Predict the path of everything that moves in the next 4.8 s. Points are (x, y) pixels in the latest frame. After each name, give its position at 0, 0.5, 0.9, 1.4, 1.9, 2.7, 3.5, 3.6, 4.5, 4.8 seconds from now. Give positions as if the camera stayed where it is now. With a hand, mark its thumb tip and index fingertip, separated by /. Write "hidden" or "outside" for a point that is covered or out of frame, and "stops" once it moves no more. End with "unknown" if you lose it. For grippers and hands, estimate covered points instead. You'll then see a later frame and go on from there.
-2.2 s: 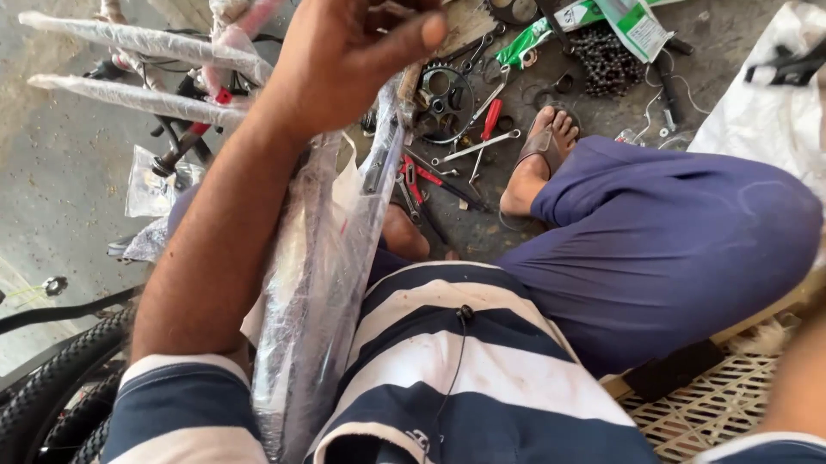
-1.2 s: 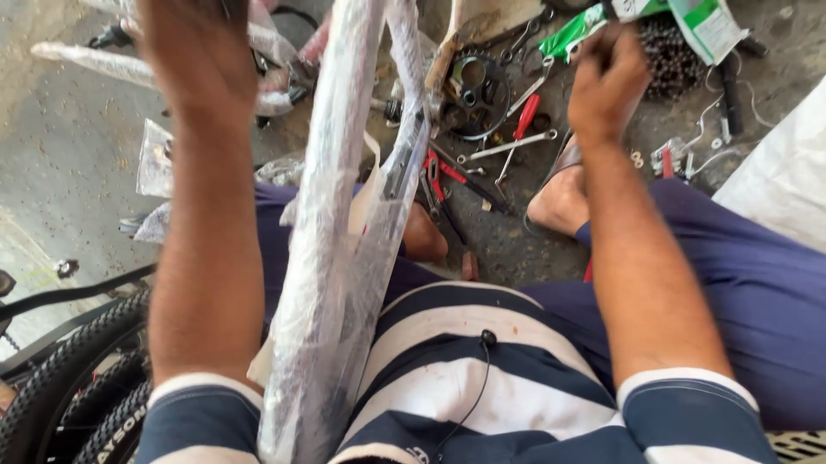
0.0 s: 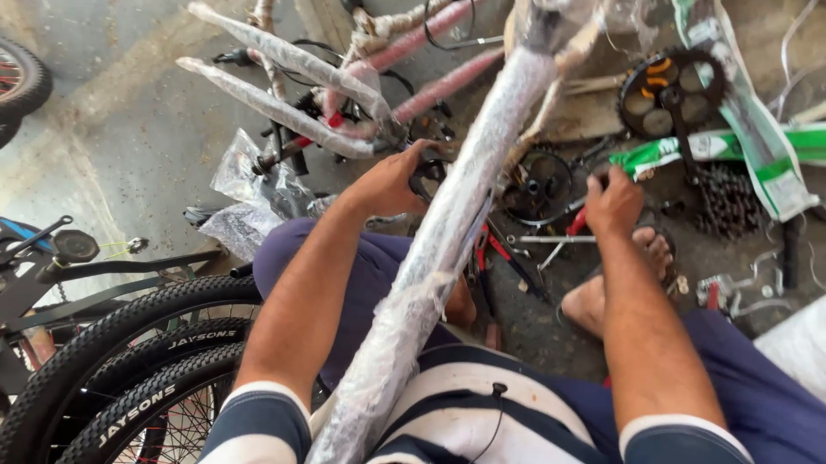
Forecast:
black bottle cage: (432, 174) (508, 183) (518, 185) (515, 172) hidden hidden (468, 154) (469, 152) (470, 157) (471, 162)
plastic-wrapped bicycle frame: (445, 219) (445, 219) (445, 219) (445, 219) (451, 226) (455, 227) (468, 225) (470, 223) (470, 229) (471, 233)
left hand: (424, 210)/(431, 148) (497, 211)/(499, 139) (510, 212)/(520, 141) (490, 203)/(501, 145) (477, 192)/(477, 139) (475, 200)/(469, 147) (479, 193)/(467, 140) (477, 195)/(464, 134) (476, 188)/(468, 137) (484, 189)/(471, 142)
right hand: (585, 169)/(597, 170) (532, 197)/(535, 179) (528, 190)/(533, 177) (514, 185)/(550, 159) (481, 190)/(496, 172) (478, 165)/(494, 179) (485, 202)/(482, 185) (481, 204)/(484, 187) (489, 206)/(487, 188) (499, 201)/(491, 187)

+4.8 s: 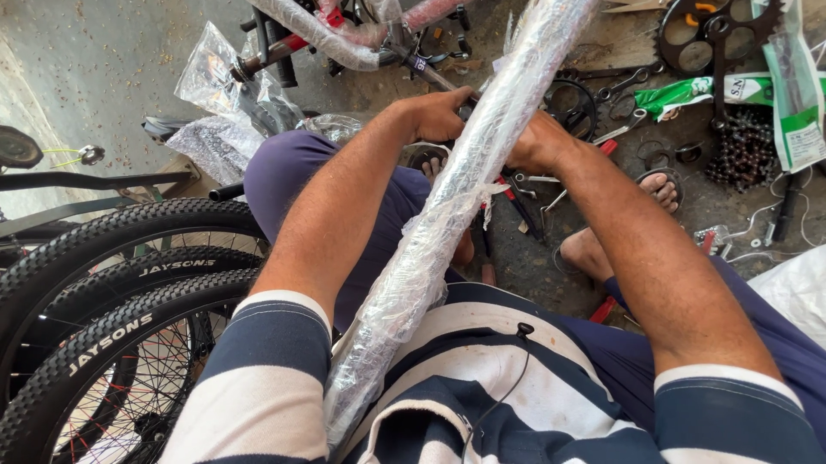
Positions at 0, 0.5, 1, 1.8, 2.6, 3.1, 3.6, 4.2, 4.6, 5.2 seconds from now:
black bottle cage: (466, 111) (464, 116) (466, 116) (472, 118) (474, 120) (473, 121) (473, 120) (473, 119) (471, 118) (455, 128)
plastic-wrapped bicycle frame: (462, 187) (463, 191) (466, 188) (471, 190) (476, 190) (479, 189) (478, 188) (478, 188) (476, 187) (444, 178)
left hand: (476, 141)/(467, 88) (464, 150)/(460, 92) (465, 156)/(465, 94) (470, 154)/(471, 94) (472, 156)/(469, 100) (474, 160)/(478, 111) (473, 159)/(476, 109) (469, 155)/(471, 101) (472, 160)/(473, 97) (461, 149)/(472, 101)
right hand: (489, 155)/(483, 139) (482, 164)/(481, 145) (479, 165)/(480, 150) (488, 175)/(482, 154) (493, 167)/(490, 153) (493, 164)/(489, 150) (493, 162)/(489, 148) (495, 162)/(489, 148) (495, 162)/(488, 148) (482, 154)/(472, 137)

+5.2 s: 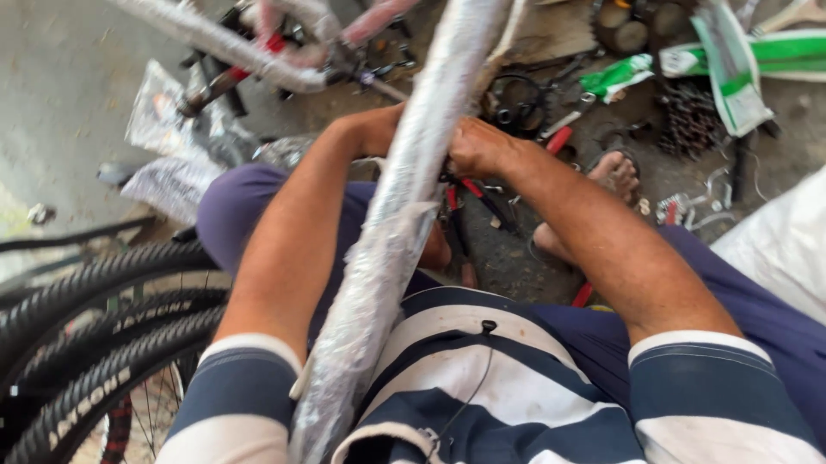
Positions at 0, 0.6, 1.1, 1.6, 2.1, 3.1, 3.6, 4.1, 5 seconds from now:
black bottle cage: (412, 136) (399, 147) (359, 127) (341, 109) (413, 147) (422, 112) stops
plastic-wrapped bicycle frame: (407, 187) (351, 157) (288, 92) (266, 27) (356, 183) (446, 181) (446, 183) stops
left hand: (421, 156)/(426, 107) (385, 172)/(394, 134) (364, 154)/(369, 122) (337, 140)/(343, 111) (395, 157)/(409, 126) (422, 155)/(427, 104) (421, 155)/(424, 103) (422, 156)/(424, 96) (424, 156)/(426, 104)
right hand: (442, 158)/(430, 142) (683, 134)/(685, 124) unknown

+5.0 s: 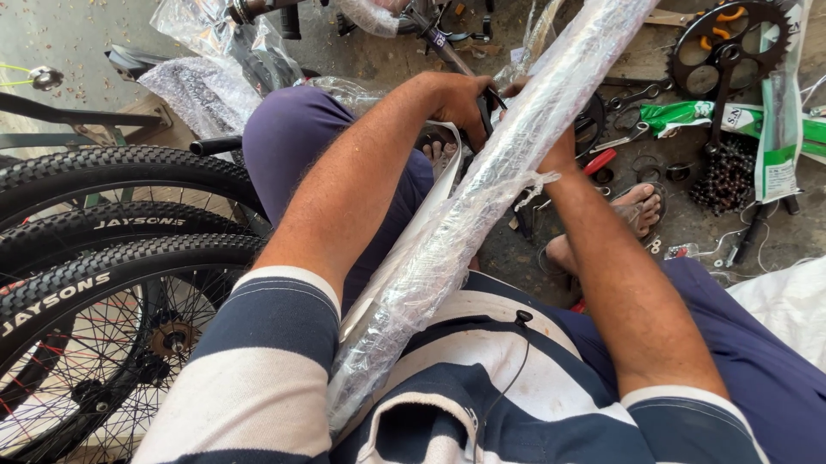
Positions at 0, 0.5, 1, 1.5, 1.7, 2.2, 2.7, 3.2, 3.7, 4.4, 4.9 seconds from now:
right hand: (507, 124)/(506, 102) (515, 138)/(518, 121) (519, 140)/(519, 126) (501, 130)/(503, 117) (509, 139)/(510, 123) (502, 133)/(509, 119) (525, 142)/(524, 123) (523, 145)/(517, 126) (509, 145)/(509, 124) (496, 135)/(496, 114) (524, 150)/(517, 128)

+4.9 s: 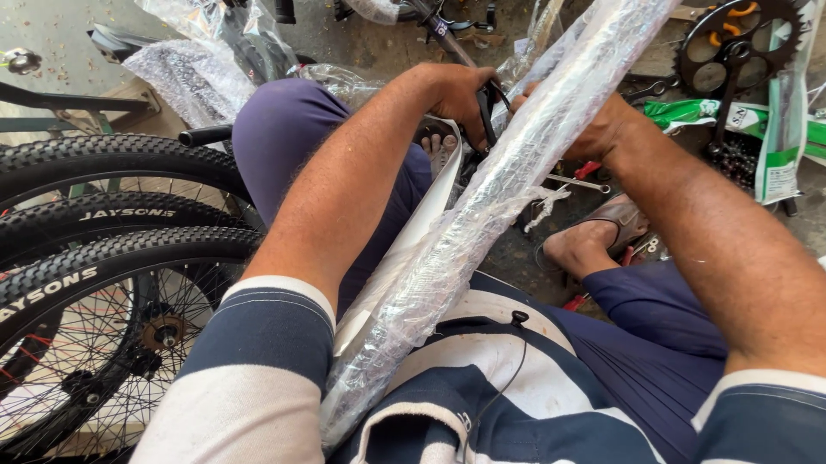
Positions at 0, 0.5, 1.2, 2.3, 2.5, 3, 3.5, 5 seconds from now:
black bottle cage: (492, 108) (494, 108) (490, 107) (482, 76) (472, 83) (469, 88) (466, 93) (483, 139)
plastic-wrapped bicycle frame: (501, 187) (503, 187) (501, 181) (504, 93) (478, 128) (456, 147) (454, 152) (422, 136)
left hand: (479, 150)/(494, 92) (482, 150)/(494, 87) (477, 148)/(495, 90) (477, 124)/(512, 64) (474, 129)/(512, 77) (468, 133)/(493, 73) (469, 136)/(491, 81) (455, 168)/(473, 121)
right hand: (525, 142)/(519, 119) (511, 149)/(509, 125) (500, 129)/(500, 104) (515, 106)/(492, 105) (515, 126)/(495, 110) (499, 119)/(500, 110) (504, 150)/(495, 137) (716, 168)/(732, 161)

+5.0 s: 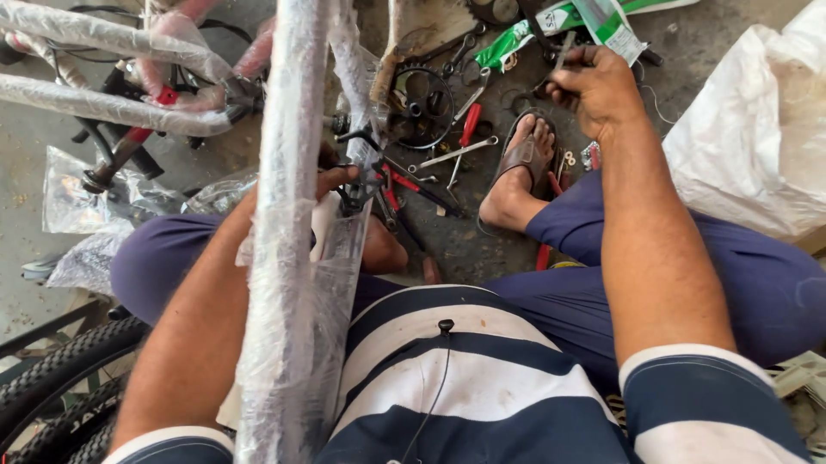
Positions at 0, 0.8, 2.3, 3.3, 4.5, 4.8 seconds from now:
plastic-wrapped bicycle frame: (303, 193) (291, 193) (356, 218) (354, 227) (352, 233) (352, 234)
small metal hex key tool: (563, 57) (444, 158) (402, 162) (381, 182) hidden hidden
left hand: (346, 201)/(340, 157) (333, 171)/(326, 146) (358, 150)/(354, 132) (349, 152)/(342, 131) (345, 163)/(343, 141) (351, 159)/(349, 141)
right hand: (556, 70)/(564, 58) (460, 130)/(466, 130) (394, 165)/(388, 153) (378, 185)/(363, 179) (370, 202)/(363, 201) (369, 204)/(365, 201)

